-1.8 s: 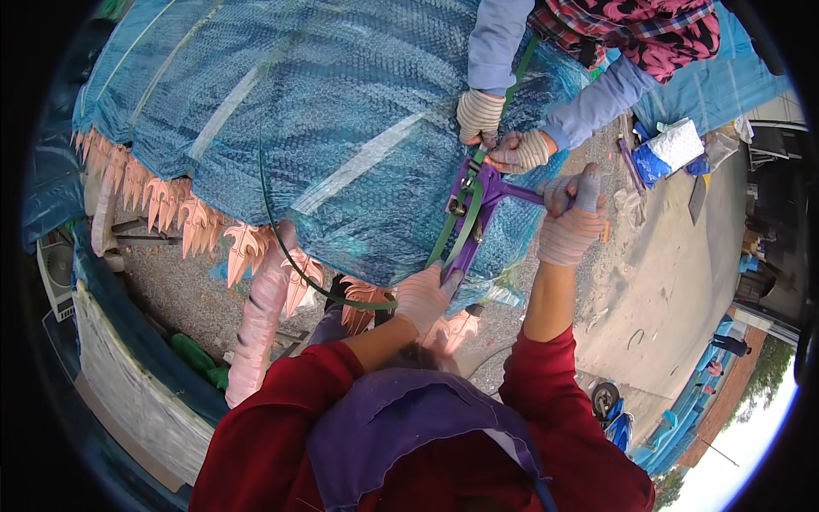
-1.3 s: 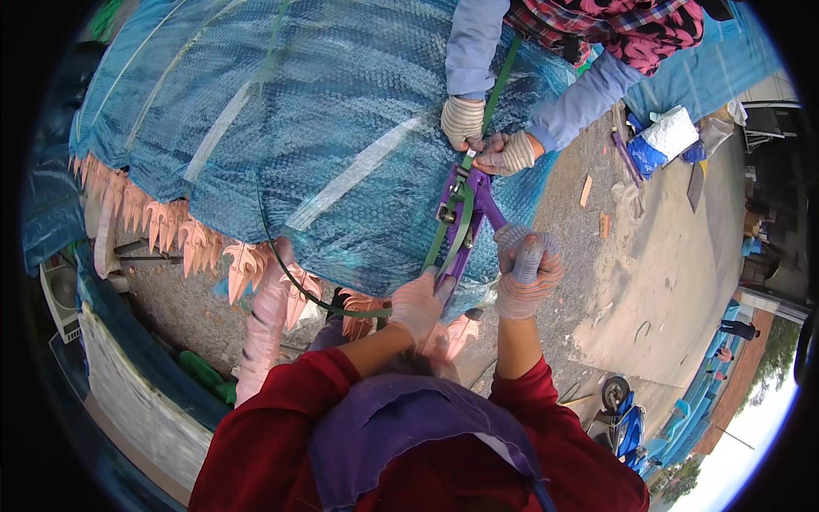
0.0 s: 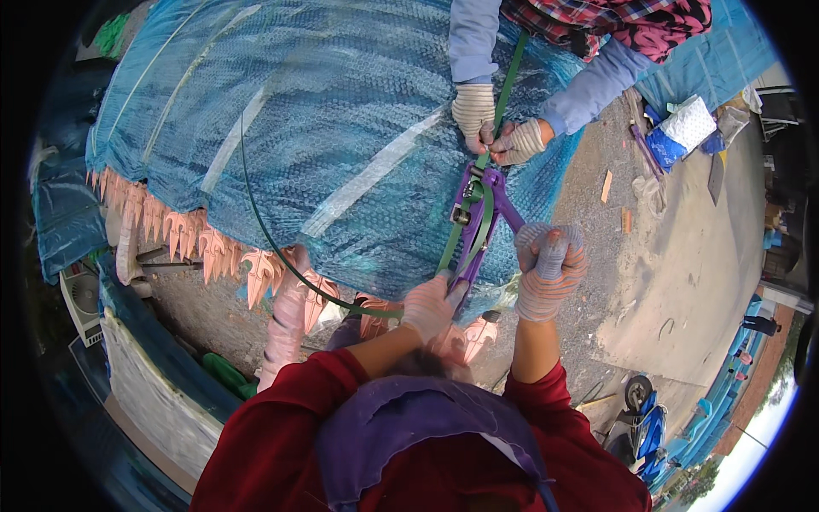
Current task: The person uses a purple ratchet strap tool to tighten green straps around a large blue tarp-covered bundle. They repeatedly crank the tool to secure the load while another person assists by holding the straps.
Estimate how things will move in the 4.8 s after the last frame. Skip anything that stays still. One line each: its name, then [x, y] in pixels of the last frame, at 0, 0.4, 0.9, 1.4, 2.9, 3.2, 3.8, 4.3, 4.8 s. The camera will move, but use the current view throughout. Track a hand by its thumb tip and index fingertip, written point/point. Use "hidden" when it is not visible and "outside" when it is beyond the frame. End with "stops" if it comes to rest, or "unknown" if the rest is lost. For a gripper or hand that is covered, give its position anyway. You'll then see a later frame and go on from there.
purple ratchet strap tensioner: [476, 215] [473, 215] [476, 213] [475, 215] [479, 216] [474, 213] [488, 216] [480, 218] [472, 234]
left hand: [464, 288]/[447, 281] [465, 292]/[452, 286] [462, 289]/[450, 284] [464, 292]/[453, 285] [461, 293]/[448, 283] [458, 295]/[450, 284] [449, 281]/[437, 268] [442, 287]/[437, 276] [441, 296]/[436, 284]
right hand: [554, 227]/[541, 251] [547, 235]/[537, 257] [557, 233]/[543, 251] [569, 210]/[561, 227] [504, 270]/[502, 278] [513, 243]/[510, 260] [495, 256]/[492, 243] [485, 260]/[487, 253] [502, 265]/[506, 256]

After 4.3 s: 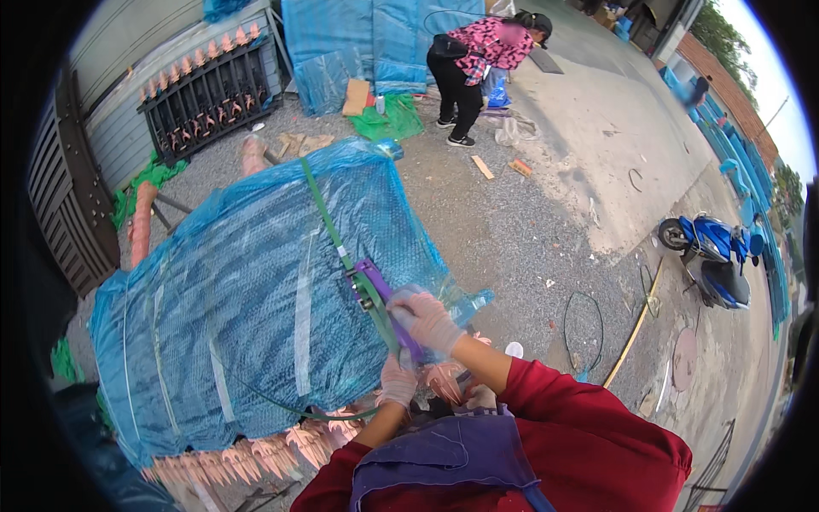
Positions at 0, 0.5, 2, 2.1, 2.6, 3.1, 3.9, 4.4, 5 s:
green plastic strap: [297, 411] [297, 411] [297, 411] [297, 411] [297, 411] [297, 411] [232, 384] [227, 365] [230, 356]
left hand: [408, 352]/[403, 349] [405, 356]/[400, 354] [365, 270]/[359, 275] [365, 272]/[354, 277] [351, 268]/[346, 273] [332, 266]/[330, 262] [340, 255]/[334, 257] [338, 238]/[332, 245] [335, 230]/[336, 229]
right hand: [394, 313]/[394, 309] [406, 305]/[404, 298] [378, 344]/[385, 332] [377, 346]/[383, 335] [376, 350]/[379, 342] [380, 349]/[386, 340] [380, 355]/[387, 343] [384, 351]/[390, 339] [384, 349]/[390, 340]

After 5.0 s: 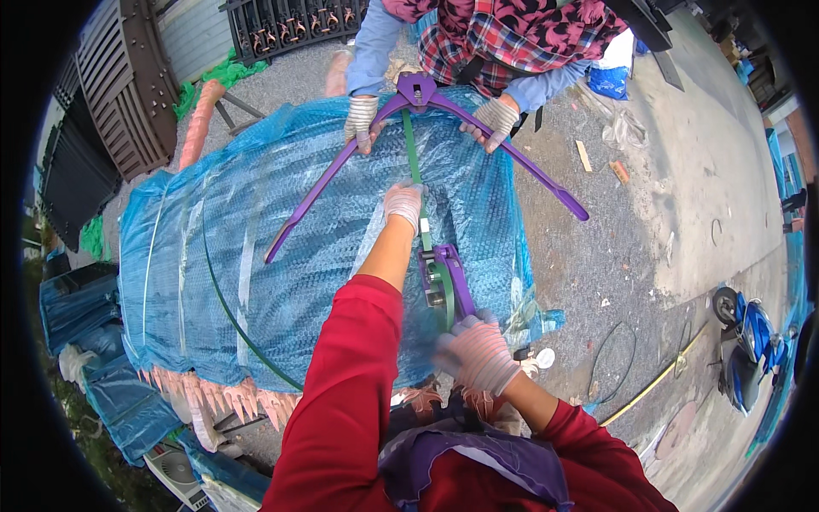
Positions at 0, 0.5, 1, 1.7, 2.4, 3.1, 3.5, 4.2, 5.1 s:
green plastic strap: [256, 351] [251, 344] [252, 327] [263, 300] [265, 292] [262, 303] [258, 303] [247, 307] [245, 312]
left hand: [420, 188]/[421, 187] [422, 198]/[418, 196] [413, 214]/[412, 208] [410, 226]/[409, 230] [411, 230]/[410, 232] [415, 231]/[406, 238] [413, 228]/[404, 237] [410, 229]/[398, 238] [407, 230]/[397, 239]
right hand: [439, 360]/[449, 350] [438, 360]/[450, 349] [438, 359]/[447, 349] [434, 358]/[440, 348] [432, 357]/[437, 348] [433, 351]/[437, 343] stops

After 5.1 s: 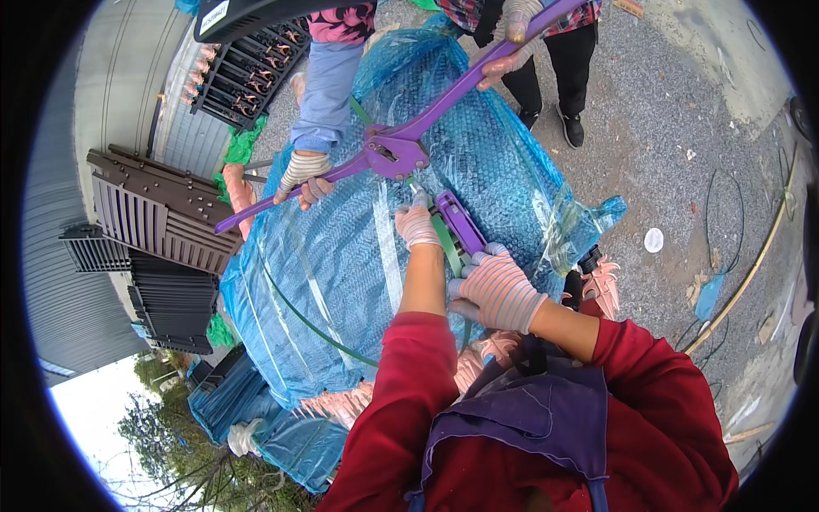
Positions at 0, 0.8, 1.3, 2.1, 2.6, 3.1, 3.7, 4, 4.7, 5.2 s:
purple ratchet strap tensioner: [458, 227] [464, 235] [461, 234] [461, 230] [458, 224] [472, 251] stops
long-handled purple crimper: [394, 150] [394, 150] [394, 150] [394, 150] [394, 150] [394, 150] [394, 193] [367, 216] [368, 216] [383, 204]
left hand: [421, 193]/[418, 205] [415, 192]/[416, 194] [408, 194]/[411, 183] [422, 189]/[419, 187] [427, 193]/[421, 203] [262, 301]/[274, 296] [178, 298]/[187, 299] [126, 283]/[142, 290] [151, 269]/[160, 271] [280, 288]/[296, 283]
right hand: [456, 308]/[463, 293] [458, 307]/[465, 293] [458, 308]/[466, 295] [458, 303]/[466, 291] [459, 304]/[467, 291] [636, 33]/outside unknown

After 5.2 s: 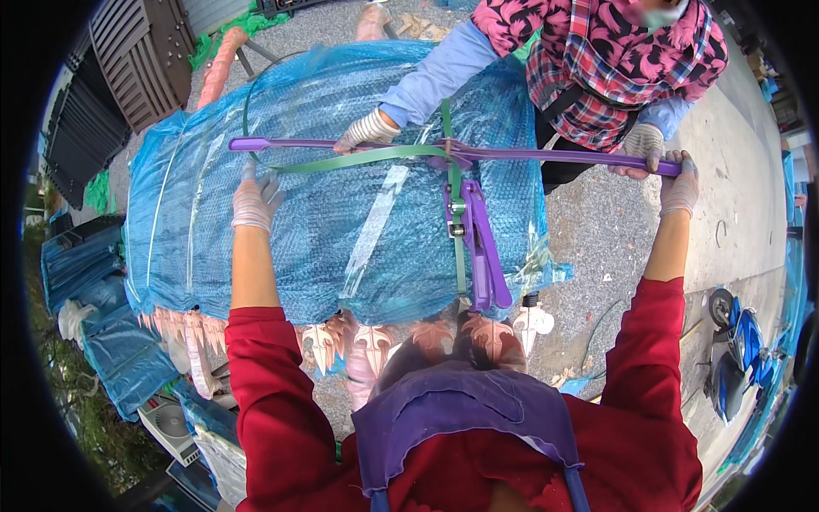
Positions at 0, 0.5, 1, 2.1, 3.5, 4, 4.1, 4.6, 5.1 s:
purple ratchet strap tensioner: [476, 238] [476, 238] [476, 239] [476, 233] [476, 226] [475, 230] [477, 234] [480, 232] [490, 222]
long-handled purple crimper: [453, 154] [381, 122] stops
green plastic strap: [301, 168] [301, 168] [337, 138] [376, 291] [381, 289] [378, 292] [377, 299] [372, 305] [364, 305]
left hand: [249, 162]/[258, 170] [446, 130]/[477, 93] [434, 179]/[430, 172] [508, 261]/[501, 265] [490, 256]/[482, 256] [479, 256]/[468, 256] [459, 258]/[455, 261] [436, 252]/[443, 257] [426, 249]/[438, 259]
right hand: [687, 155]/[683, 151] [597, 161]/[593, 157] [484, 273]/[498, 252] [490, 289]/[489, 263] [469, 281]/[479, 261] [477, 278]/[480, 259] [478, 280]/[483, 260] [476, 274]/[485, 258] [500, 260]/[511, 247]

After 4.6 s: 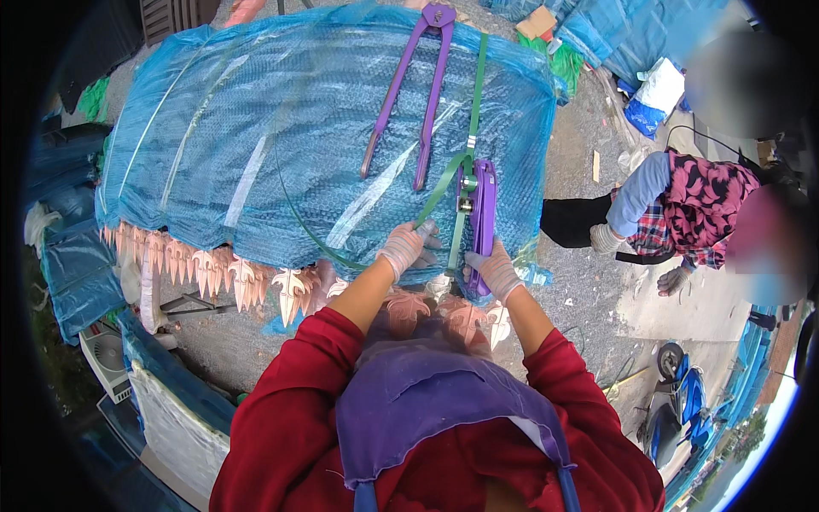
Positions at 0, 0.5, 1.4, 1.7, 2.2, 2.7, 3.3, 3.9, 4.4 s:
purple ratchet strap tensioner: [480, 215] [492, 209] [546, 236] [520, 273] [470, 268] [434, 302] [396, 389] [312, 474] [270, 460]
green plastic strap: [352, 265] [343, 263] [348, 266] [367, 269] [367, 285] [315, 334] [328, 442] [302, 476] [286, 478]
left hand: [431, 225]/[435, 232] [422, 220]/[429, 233] [436, 239]/[432, 238] [463, 292]/[461, 287] [477, 315]/[466, 301] [450, 375]/[440, 349] [428, 458]/[416, 435] [344, 484]/[324, 466] [314, 483]/[295, 468]
right hand: [465, 256]/[476, 243] [490, 248]/[502, 239] [550, 289]/[560, 270] [504, 319]/[507, 304] [482, 336]/[460, 301] [482, 356]/[453, 326] [464, 398]/[433, 360] [344, 500]/[336, 483] [316, 488]/[296, 457]

